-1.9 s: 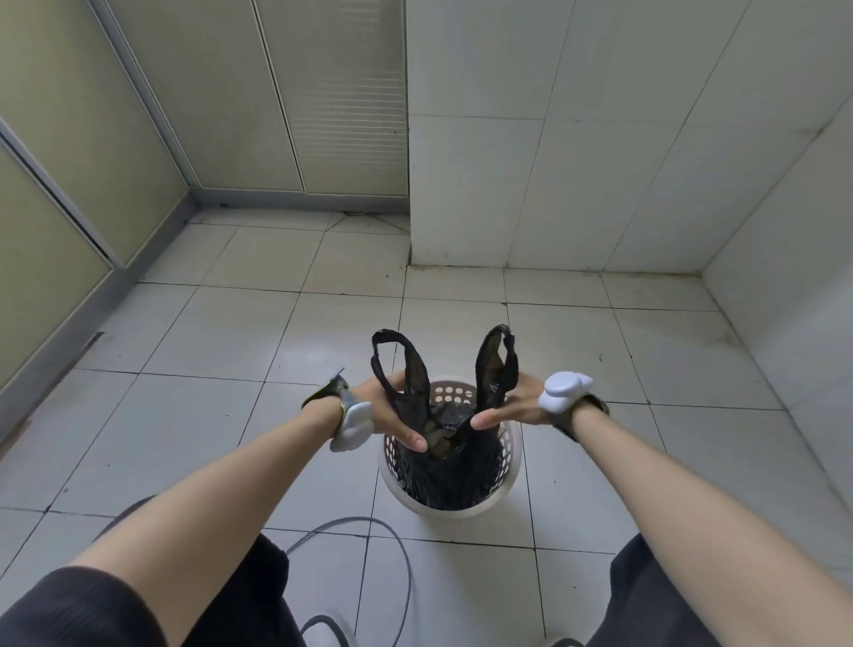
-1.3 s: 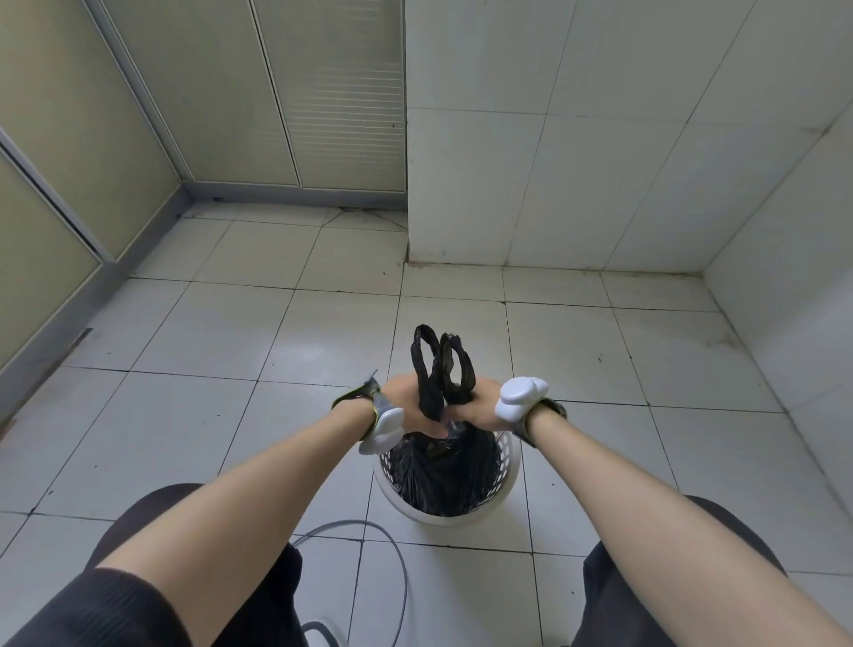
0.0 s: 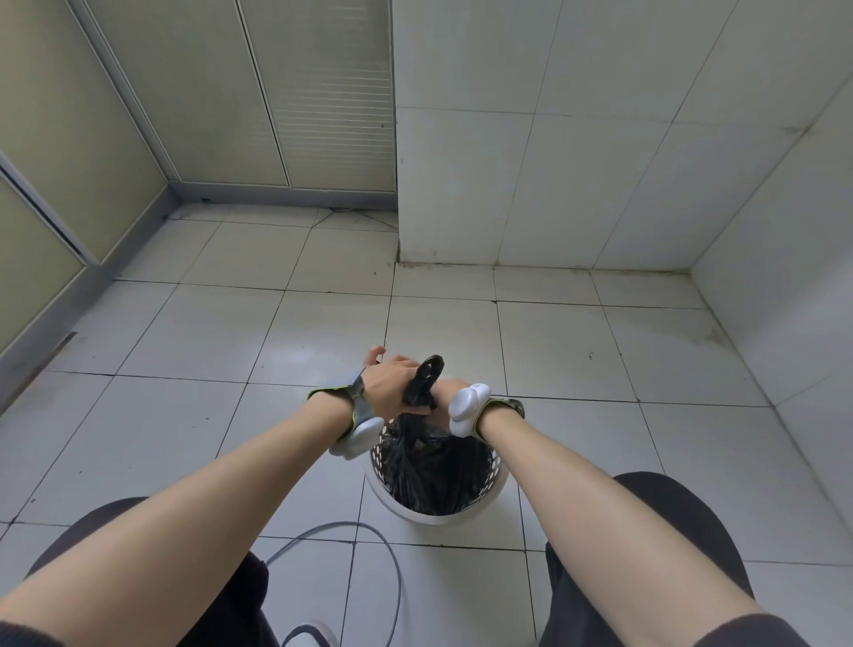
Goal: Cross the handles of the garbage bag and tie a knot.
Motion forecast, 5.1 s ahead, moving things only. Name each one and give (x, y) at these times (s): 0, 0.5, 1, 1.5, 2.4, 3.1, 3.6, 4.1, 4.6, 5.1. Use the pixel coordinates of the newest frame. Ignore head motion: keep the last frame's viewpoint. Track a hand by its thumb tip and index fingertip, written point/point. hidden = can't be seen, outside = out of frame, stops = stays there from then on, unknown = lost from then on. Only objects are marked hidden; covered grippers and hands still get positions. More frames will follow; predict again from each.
left hand: (430, 406)/(421, 386) (435, 388)/(428, 375) (438, 376)/(416, 352) (432, 391)/(430, 377) (432, 402)/(430, 418) (424, 396)/(416, 405) (417, 411)/(411, 407) (393, 424)/(388, 434) (373, 434)/(369, 446) (354, 444)/(350, 456)
right hand: (432, 416)/(430, 411) (434, 410)/(434, 411) (445, 407)/(443, 410) (448, 412)/(445, 416) (463, 401)/(443, 402) (414, 426)/(430, 420) (442, 421)/(462, 438) (473, 430)/(480, 436) (510, 442)/(520, 454) (528, 452)/(536, 464)

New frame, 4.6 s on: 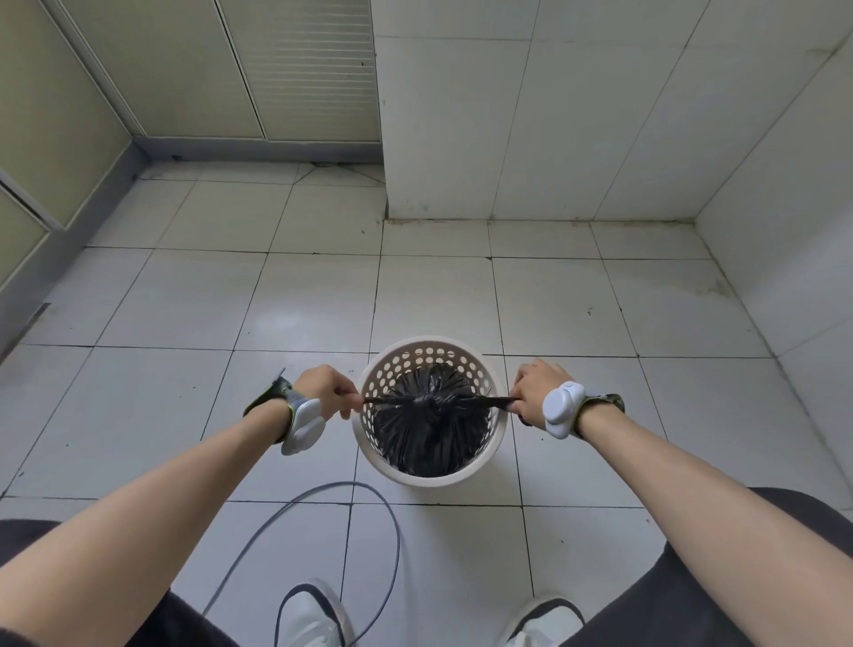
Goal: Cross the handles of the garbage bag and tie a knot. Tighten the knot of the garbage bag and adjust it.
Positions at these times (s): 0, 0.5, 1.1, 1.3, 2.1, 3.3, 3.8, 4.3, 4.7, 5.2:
left hand: (362, 398)/(359, 410) (344, 409)/(339, 421) (351, 377)/(358, 380) (359, 391)/(385, 402) (396, 413)/(405, 408) (392, 377)/(384, 386) (407, 384)/(399, 372) (419, 366)/(413, 361) (416, 365)/(403, 350) (427, 368)/(422, 365)
right hand: (507, 401)/(516, 413) (525, 411)/(534, 423) (513, 394)/(500, 380) (496, 398)/(468, 394) (471, 401)/(442, 416) (418, 361)/(429, 385) (433, 385)/(440, 382) (423, 392)/(423, 381) (416, 394)/(425, 397) (441, 389)/(438, 398)

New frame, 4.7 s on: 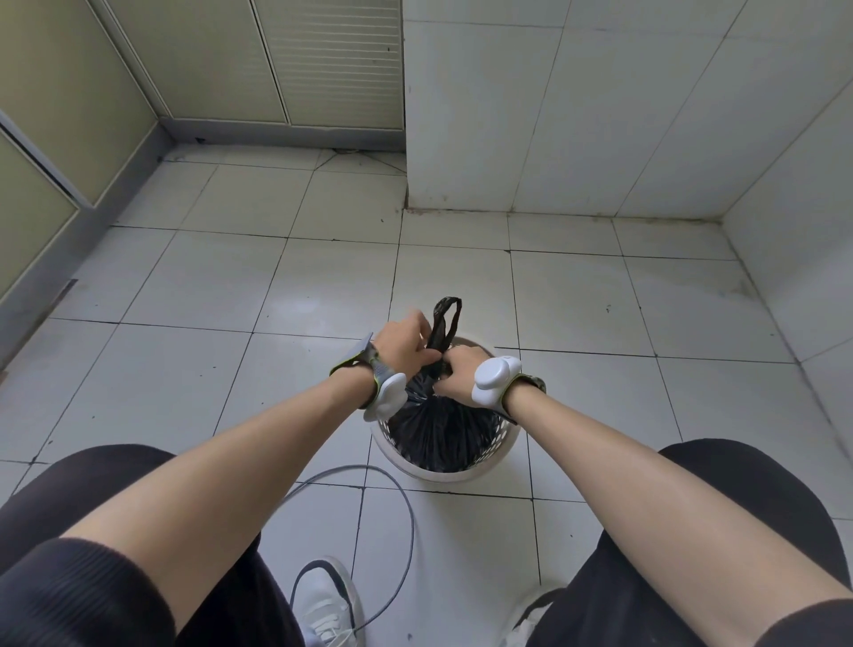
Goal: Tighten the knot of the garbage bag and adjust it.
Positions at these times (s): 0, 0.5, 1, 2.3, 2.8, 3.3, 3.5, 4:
left hand: (435, 354)/(424, 339) (446, 357)/(442, 355) (444, 378)/(424, 376) (412, 362)/(420, 373) (416, 366)/(420, 361) (405, 364)/(407, 364) (398, 369)/(398, 369) (385, 374)/(386, 376)
right hand: (435, 383)/(444, 386) (460, 379)/(456, 388) (461, 377)/(451, 368) (446, 379)/(458, 389) (453, 370)/(470, 391) (469, 358)/(486, 378) (481, 365)/(497, 386) (509, 381)/(530, 400)

